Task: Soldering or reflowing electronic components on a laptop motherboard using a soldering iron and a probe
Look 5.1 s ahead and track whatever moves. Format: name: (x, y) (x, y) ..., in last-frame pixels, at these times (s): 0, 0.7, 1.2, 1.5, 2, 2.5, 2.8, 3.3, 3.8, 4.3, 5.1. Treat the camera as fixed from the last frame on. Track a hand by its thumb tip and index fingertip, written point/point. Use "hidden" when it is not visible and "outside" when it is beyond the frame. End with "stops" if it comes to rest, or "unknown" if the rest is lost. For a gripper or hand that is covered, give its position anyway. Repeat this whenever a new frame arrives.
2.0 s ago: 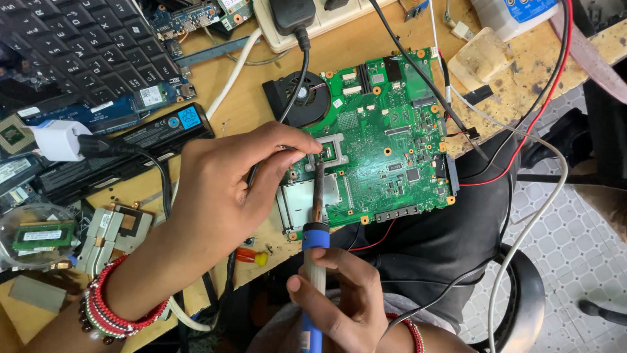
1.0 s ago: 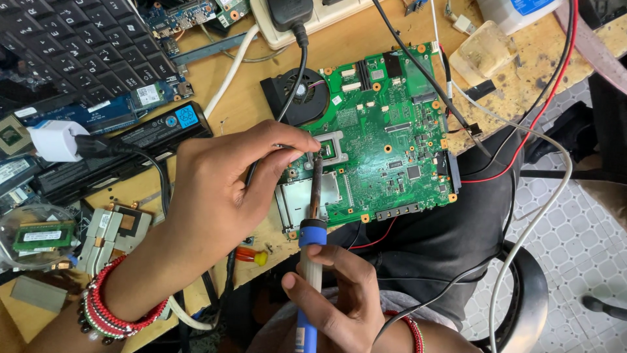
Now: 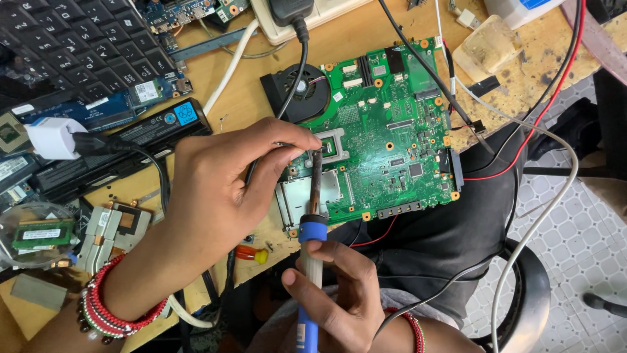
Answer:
right hand: (281, 277)/(288, 271) (286, 277)/(285, 269) (282, 276)/(287, 271) (282, 279)/(287, 275) (283, 277)/(286, 273) (283, 279)/(285, 274) (286, 277)/(285, 270) (284, 278)/(287, 274) (279, 289)/(285, 283) (280, 282)/(284, 278) (283, 289)/(294, 280)

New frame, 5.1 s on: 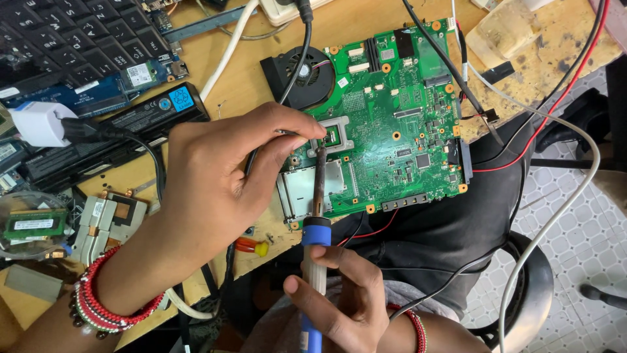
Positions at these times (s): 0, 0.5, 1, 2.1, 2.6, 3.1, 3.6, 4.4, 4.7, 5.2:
blue and grey soldering iron: (316, 236) (317, 234) (323, 257) (413, 208) (410, 209) (430, 198) (411, 204) (405, 204) stops
left hand: (301, 131)/(315, 134) (301, 131)/(315, 134) (298, 133)/(315, 136) (304, 131)/(311, 137) (306, 134)/(308, 140) (290, 131)/(289, 146) (305, 137)/(312, 141) stops
right hand: (285, 284)/(297, 275) (283, 280)/(292, 274) (308, 312)/(335, 286) (417, 239)/(456, 236) (415, 240)/(454, 234) (441, 223)/(427, 227) (420, 234)/(455, 233) (416, 232)/(449, 230) stops

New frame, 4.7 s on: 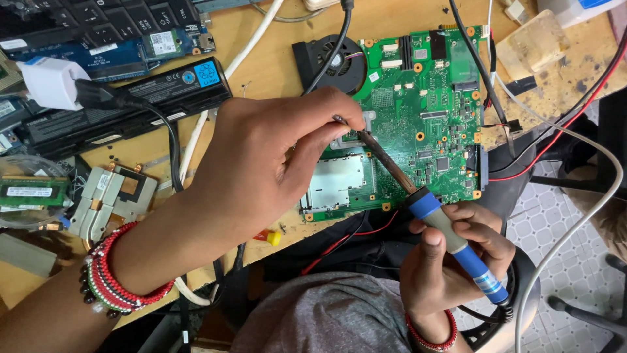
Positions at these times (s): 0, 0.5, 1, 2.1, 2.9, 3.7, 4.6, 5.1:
blue and grey soldering iron: (425, 207) (425, 205) (427, 206) (432, 205) (431, 211) (425, 203) (365, 245) (362, 238)
right hand: (436, 234)/(465, 235) (439, 234)/(465, 234) (441, 236)/(467, 236) (445, 239)/(471, 236) (447, 242)/(472, 239) (437, 233)/(466, 233) (362, 282)/(372, 288) (354, 284)/(355, 280)

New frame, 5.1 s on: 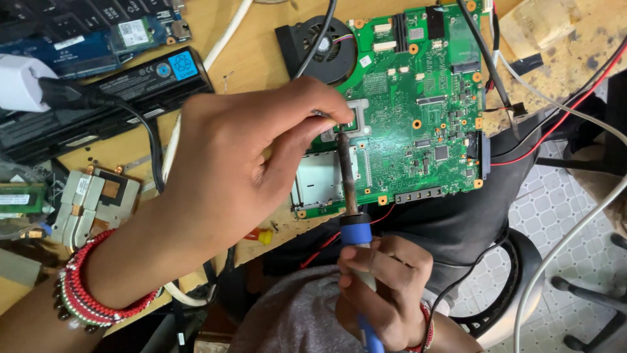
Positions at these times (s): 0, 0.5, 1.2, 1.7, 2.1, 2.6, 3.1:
blue and grey soldering iron: (356, 234) (364, 247) (340, 226) (342, 223) (345, 221) (341, 217) (344, 213)
thin metal probe: (321, 115) (319, 114) (312, 114) (310, 113) stops
left hand: (330, 114)/(340, 127) (327, 112)/(341, 122) (327, 109)/(346, 113) (324, 107)/(346, 112) (323, 106)/(341, 111) stops
right hand: (348, 283)/(348, 278) (362, 292)/(357, 295) (321, 280)/(323, 286) (324, 280)/(323, 283) (329, 278)/(329, 280) (310, 256)/(315, 278) (312, 252)/(311, 272)

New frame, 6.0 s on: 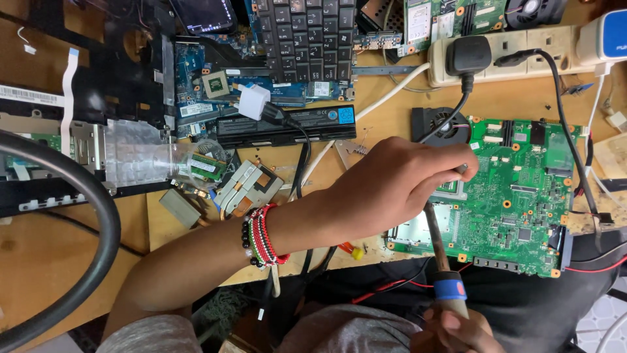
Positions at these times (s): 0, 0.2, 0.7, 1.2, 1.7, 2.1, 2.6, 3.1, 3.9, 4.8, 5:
blue and grey soldering iron: (450, 289) (427, 284) (397, 268) (386, 255) (390, 249) (408, 235) (412, 229) (413, 228) (414, 226) (416, 227) (411, 229)
left hand: (458, 173)/(457, 182) (458, 173)/(456, 181) (459, 175)/(458, 183) (456, 175)/(457, 182) (460, 179)/(469, 183) (459, 179)/(468, 184) (459, 178)/(470, 182) stops
right hand: (447, 317)/(427, 315) (417, 325)/(420, 319) (356, 312)/(344, 314) (354, 291)/(328, 287) (348, 275)/(322, 273) (359, 282)/(344, 258) (358, 257)/(354, 249) (358, 255)/(356, 247) (362, 254)/(361, 245) (364, 260)/(360, 247) (358, 269)/(363, 247)

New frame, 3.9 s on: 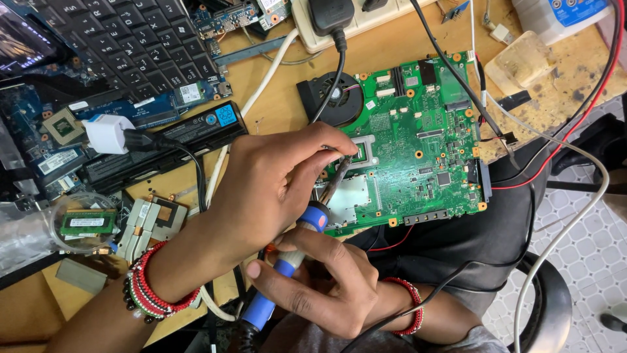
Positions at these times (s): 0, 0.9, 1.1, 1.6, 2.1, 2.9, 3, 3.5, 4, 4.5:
right hand: (266, 270)/(255, 265) (267, 277)/(254, 266) (272, 283)/(265, 261) (268, 266)/(261, 259) (266, 283)/(266, 258) (263, 274)/(251, 268) (265, 274)/(251, 269) (264, 276)/(251, 269) (266, 282)/(251, 273) (268, 282)/(254, 272)

